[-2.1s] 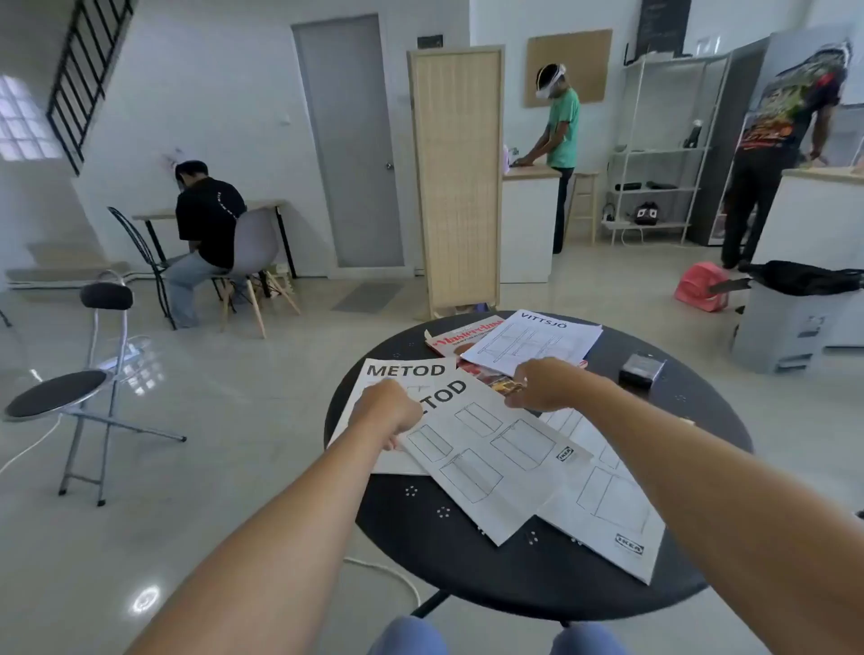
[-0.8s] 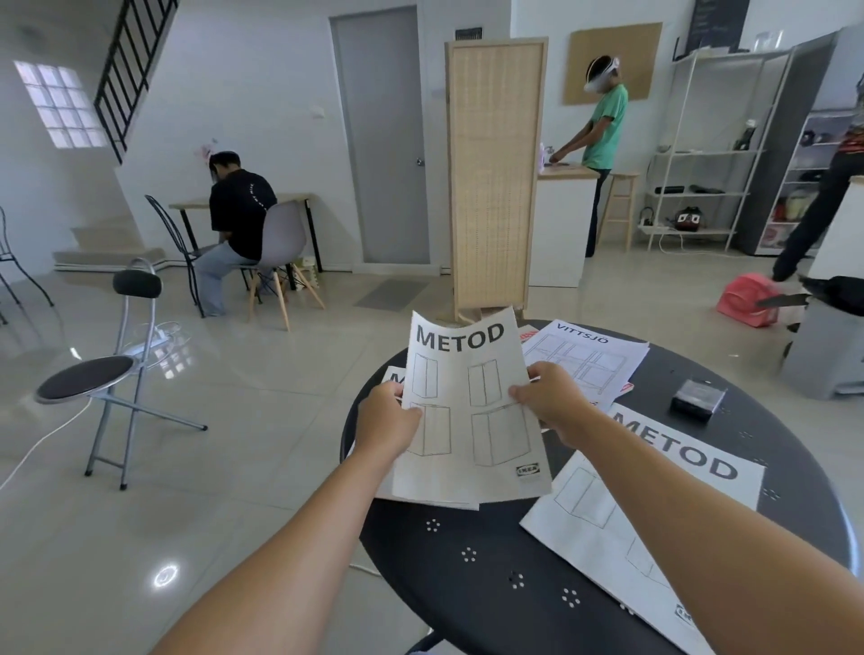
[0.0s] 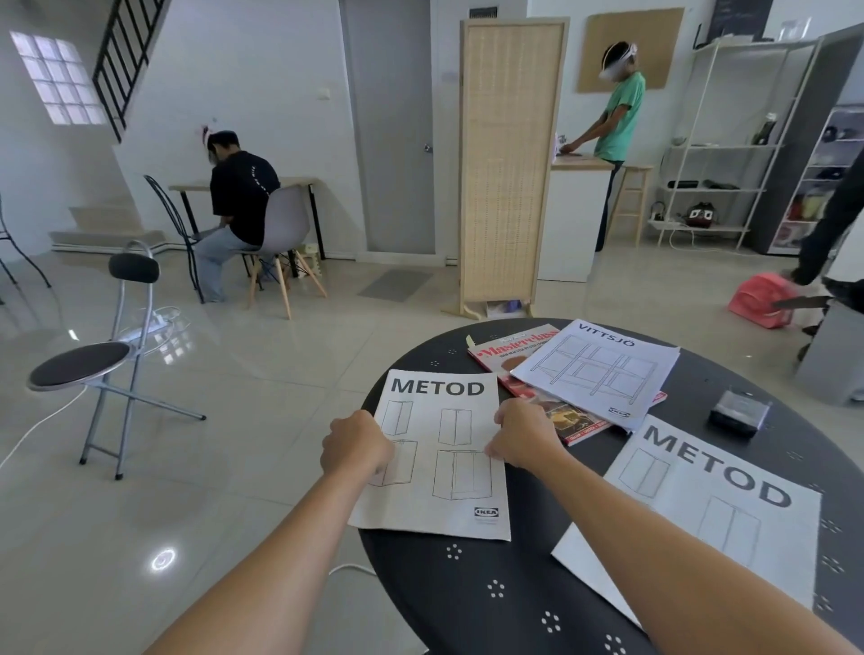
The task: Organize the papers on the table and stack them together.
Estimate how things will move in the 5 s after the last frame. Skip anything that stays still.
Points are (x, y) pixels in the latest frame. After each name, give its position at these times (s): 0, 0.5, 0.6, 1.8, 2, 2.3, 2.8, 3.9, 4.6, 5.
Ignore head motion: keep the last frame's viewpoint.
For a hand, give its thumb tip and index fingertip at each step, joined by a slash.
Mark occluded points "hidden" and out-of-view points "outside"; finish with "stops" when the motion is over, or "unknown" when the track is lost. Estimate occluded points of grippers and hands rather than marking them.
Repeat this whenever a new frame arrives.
white METOD manual: (435, 452) (413, 457) (416, 455) (404, 453) stops
white VITTSJÖ manual: (597, 371) (597, 371) (597, 371) (601, 363) (603, 364) (604, 367) (622, 401) (678, 507) (696, 552) (702, 511)
left hand: (368, 449)/(370, 444) (351, 448)/(345, 443) (365, 432)/(354, 425) (573, 409)/(567, 411) (569, 408)/(566, 406) (561, 400)/(555, 383) (544, 416)/(531, 417) (564, 500)/(563, 498) (624, 489)/(590, 465) (628, 457)/(643, 446)
right hand: (492, 445)/(496, 423) (475, 442)/(483, 434) (493, 425)/(503, 428) (631, 382)/(642, 390) (639, 395)/(639, 394) (644, 388)/(638, 378) (664, 427)/(653, 408) (777, 530)/(780, 487) (792, 601)/(802, 574) (778, 527)/(839, 505)

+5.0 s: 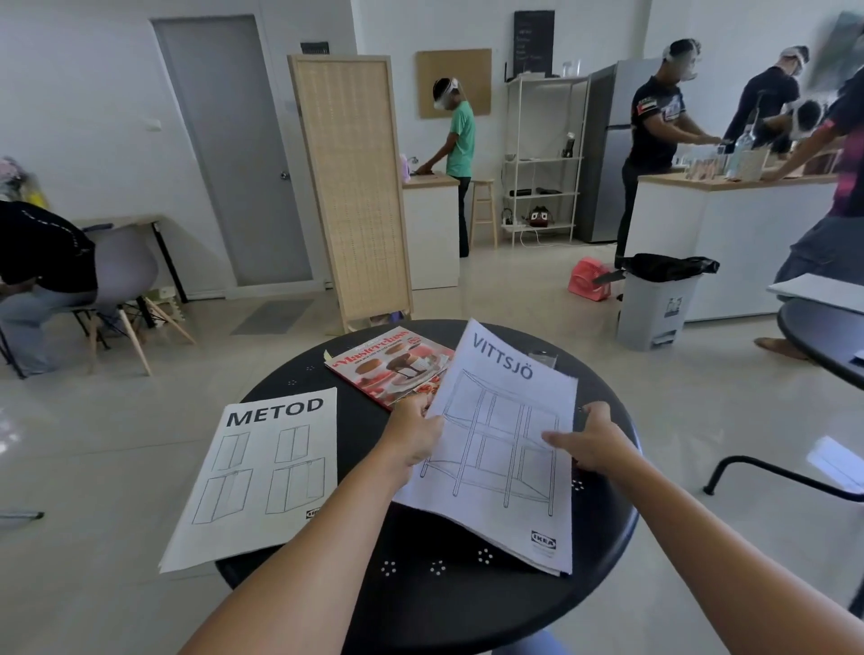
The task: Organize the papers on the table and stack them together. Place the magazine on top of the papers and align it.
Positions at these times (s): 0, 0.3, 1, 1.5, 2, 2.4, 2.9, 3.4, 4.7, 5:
white VITTSJÖ manual: (497, 443) (447, 427) (224, 442) (218, 453) (239, 453) (250, 453) (243, 461) stops
Masterclass cooking magazine: (398, 367) (398, 367) (398, 367) (398, 367) (386, 363) (395, 367) (419, 383) (429, 392) (313, 390) (263, 437)
left hand: (438, 416)/(451, 406) (392, 417)/(403, 406) (207, 456)/(209, 441) (195, 476)/(194, 467) (204, 473)/(191, 478) (202, 477)/(194, 483) (325, 411)/(320, 406) (385, 421)/(382, 423) (243, 418)/(261, 408) (190, 478)/(204, 473)
right hand: (543, 439)/(582, 413) (507, 432)/(502, 424) (332, 431)/(332, 422) (325, 446)/(334, 426) (388, 394)/(390, 384) (404, 404)/(414, 393) (404, 421)/(417, 420) (467, 405)/(493, 395) (366, 396)/(372, 398) (324, 434)/(332, 434)

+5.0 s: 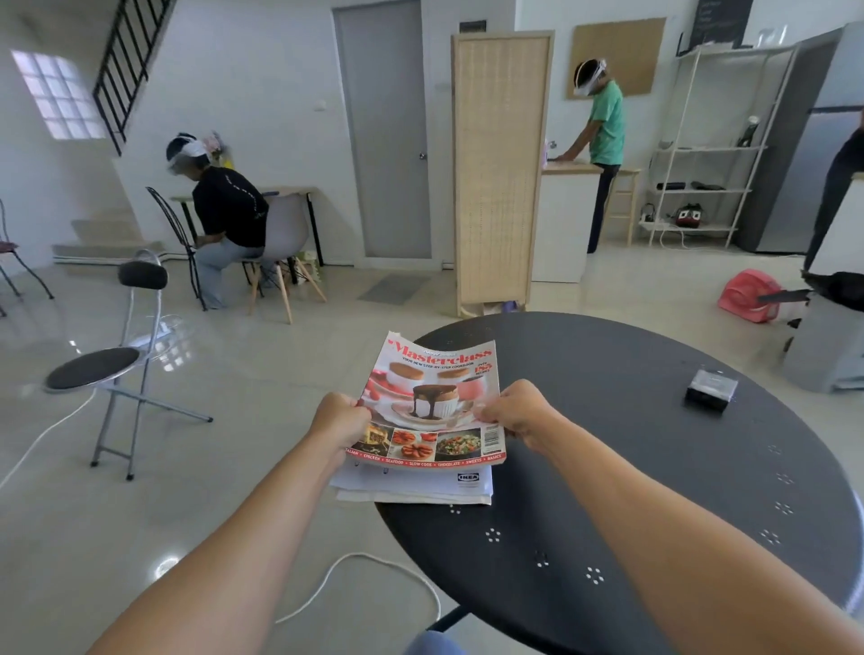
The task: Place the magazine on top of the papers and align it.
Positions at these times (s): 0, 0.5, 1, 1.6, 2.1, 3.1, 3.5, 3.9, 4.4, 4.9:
Masterclass cooking magazine: (432, 402) (423, 426) (422, 431) (415, 431) (415, 401) (543, 339) (571, 361) stops
left hand: (359, 424)/(371, 423) (355, 443)/(354, 452) (359, 420)/(358, 430) (367, 412)/(363, 419) (374, 372)/(374, 356) (490, 306)/(484, 274) (517, 329)/(514, 296) (527, 335)/(511, 298) (537, 296)/(524, 234) (535, 300)/(527, 244)
right hand: (477, 412)/(484, 413) (468, 435)/(488, 431) (469, 427)/(482, 402) (459, 429)/(470, 419) (455, 384)/(495, 371) (599, 294)/(602, 273) (629, 320)/(637, 294) (621, 324)/(649, 295) (621, 299)/(646, 246) (620, 294)/(638, 246)

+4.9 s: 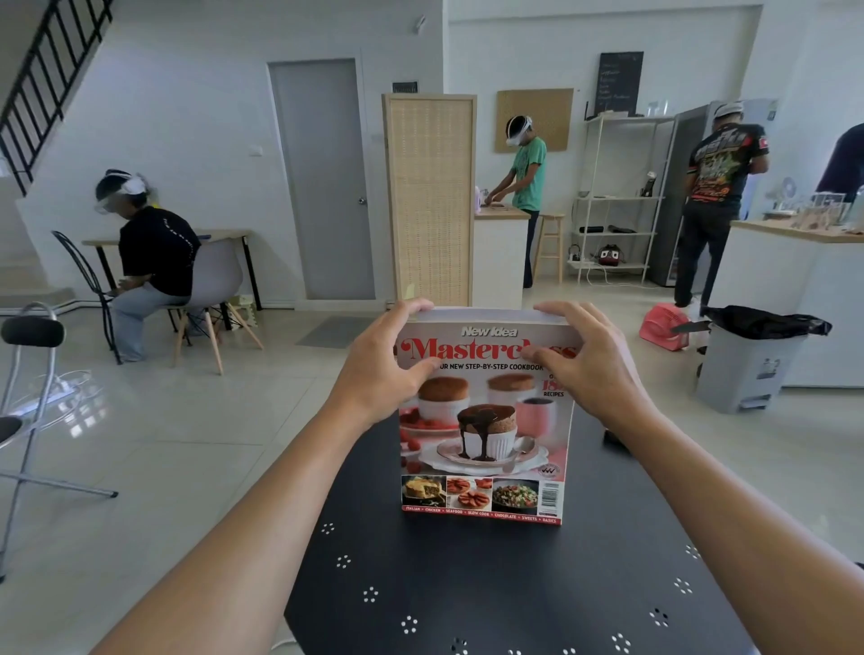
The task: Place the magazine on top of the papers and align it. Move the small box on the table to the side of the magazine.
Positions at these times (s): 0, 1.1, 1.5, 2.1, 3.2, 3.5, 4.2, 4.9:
Masterclass cooking magazine: (485, 423) (465, 405) (466, 408) (449, 411) (430, 439) stops
small black box: (614, 440) (614, 440) (614, 440) (614, 440) (614, 440) (614, 440) (619, 432) (624, 424)
left hand: (442, 360)/(431, 305) (415, 371)/(403, 348) (410, 390)/(409, 369) (385, 415)/(392, 411) (376, 435)/(382, 415) (373, 440)/(377, 416) (445, 422)/(436, 404) (474, 431)/(471, 423)
right hand: (524, 350)/(537, 304) (513, 371)/(514, 354) (514, 381)/(516, 363) (509, 403)/(495, 406) (475, 428)/(476, 415) (472, 431)/(465, 417) (564, 415)/(583, 390) (615, 443)/(622, 405)

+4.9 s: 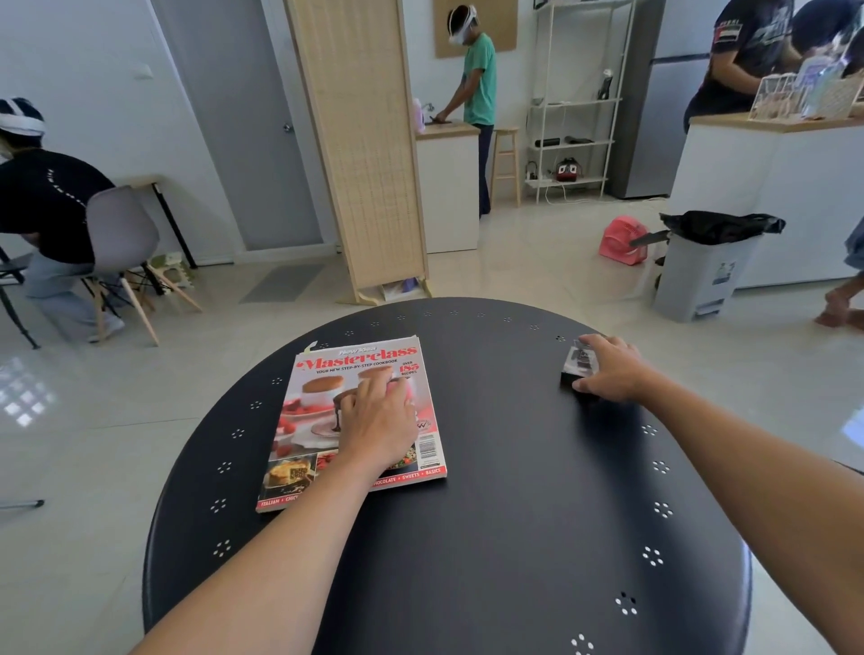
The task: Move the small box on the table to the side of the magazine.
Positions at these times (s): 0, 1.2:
small black box: (582, 365) (465, 392)
right hand: (573, 387)/(580, 341) (464, 418)/(460, 365)

